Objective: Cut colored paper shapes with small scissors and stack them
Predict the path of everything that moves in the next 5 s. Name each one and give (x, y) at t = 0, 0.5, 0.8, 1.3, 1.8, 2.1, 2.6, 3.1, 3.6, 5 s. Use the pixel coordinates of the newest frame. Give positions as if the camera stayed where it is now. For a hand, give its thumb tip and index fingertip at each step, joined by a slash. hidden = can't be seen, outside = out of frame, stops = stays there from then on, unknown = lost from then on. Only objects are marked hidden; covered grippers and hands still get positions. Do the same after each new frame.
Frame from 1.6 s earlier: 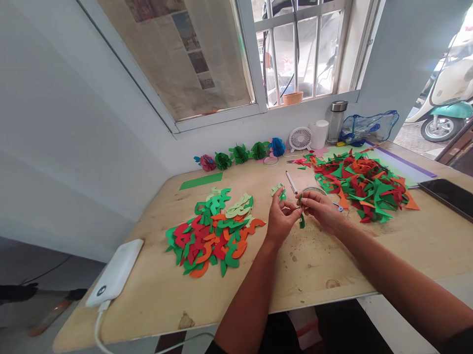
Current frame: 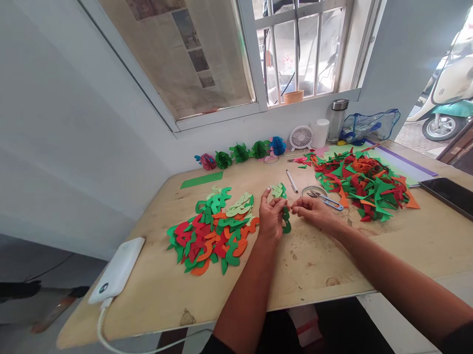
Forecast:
green paper cutout: (286, 219) (289, 220) (291, 219) (296, 213) (294, 215) (292, 218) (296, 226) (295, 225) (297, 224) (296, 216)
left hand: (287, 200)/(271, 189) (286, 199)/(275, 191) (287, 200)/(275, 191) (298, 205)/(279, 187) (293, 202)/(278, 190) (296, 204)/(284, 191) (302, 212)/(301, 200) (302, 211)/(300, 203) (301, 208)/(297, 201) (295, 210)/(293, 196)
right hand: (292, 210)/(292, 213) (288, 216)/(289, 217) (290, 215)/(290, 217) (295, 207)/(301, 214) (292, 207)/(298, 212) (299, 198)/(301, 206) (302, 197)/(301, 196) (300, 199)/(302, 201) (298, 200)/(301, 205) (295, 204)/(298, 208)

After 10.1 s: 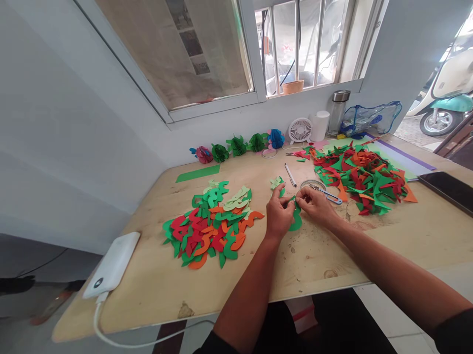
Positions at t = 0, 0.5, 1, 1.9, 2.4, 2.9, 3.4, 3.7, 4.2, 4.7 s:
green paper cutout: (296, 213) (292, 213) (292, 213) (296, 206) (301, 211) (299, 213) (297, 211) (295, 211) (291, 204) (296, 207)
left hand: (295, 203)/(287, 185) (296, 200)/(285, 186) (293, 201)/(284, 185) (301, 200)/(289, 186) (307, 205)/(300, 191) (304, 210)/(304, 197) (301, 207)/(304, 198) (301, 202)/(298, 191) (295, 198)/(283, 186) (301, 198)/(291, 189)
right hand: (297, 200)/(297, 203) (296, 201)/(297, 204) (295, 199)/(296, 202) (297, 194)/(301, 203) (302, 190)/(302, 190) (300, 194)/(302, 197) stops

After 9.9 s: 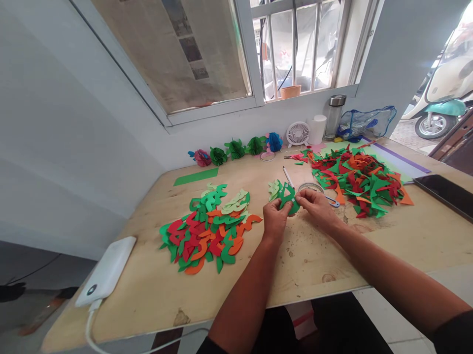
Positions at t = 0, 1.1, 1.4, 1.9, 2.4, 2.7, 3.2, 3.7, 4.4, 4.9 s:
green paper cutout: (287, 199) (293, 196) (290, 201) (298, 201) (302, 201) (300, 198) (264, 187) (274, 191) stops
left hand: (298, 200)/(295, 203) (290, 194)/(290, 199) (292, 197)/(289, 203) (307, 207)/(299, 213) (300, 208)/(300, 211) (297, 201)/(294, 209) (263, 187)/(262, 189) (273, 197)/(272, 194) (273, 189)/(276, 188) (270, 194)/(274, 194)
right hand: (295, 198)/(297, 203) (296, 197)/(299, 202) (295, 195)/(297, 204) (298, 193)/(301, 201) (303, 188)/(303, 195) (304, 186)/(304, 193) (310, 184)/(304, 190) (310, 184)/(304, 190) (308, 187)/(303, 191) (307, 188)/(303, 192)

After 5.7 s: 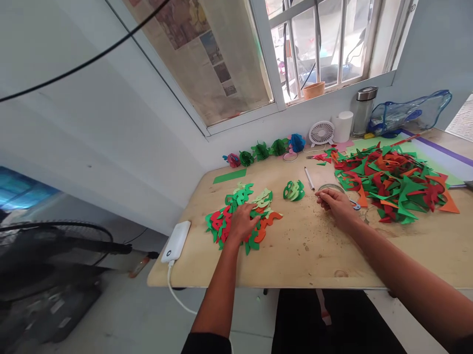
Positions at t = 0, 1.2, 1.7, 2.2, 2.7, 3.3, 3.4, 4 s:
green paper cutout: (248, 212) (304, 202) (309, 197) (303, 205) (305, 210) (303, 217) (303, 218) hidden
small scissors: (353, 205) (353, 205) (353, 205) (353, 205) (334, 192) (332, 192) (333, 190) (358, 175)
thin roll of tape: (331, 195) (331, 195) (331, 195) (331, 195) (331, 195) (327, 193) (327, 193) (316, 182)
left hand: (258, 216)/(259, 210) (302, 195)/(300, 200) (307, 194)/(307, 194) (298, 194)/(297, 198) (302, 202)/(303, 200) (326, 205)/(331, 203) (329, 205)/(333, 202) (323, 195)/(326, 192)
right hand: (317, 194)/(316, 196) (308, 207)/(303, 205) (309, 199)/(308, 203) (305, 205)/(305, 211) (336, 193)/(334, 192) (334, 196)/(333, 193) (336, 194)/(335, 190) (360, 170)/(360, 169)

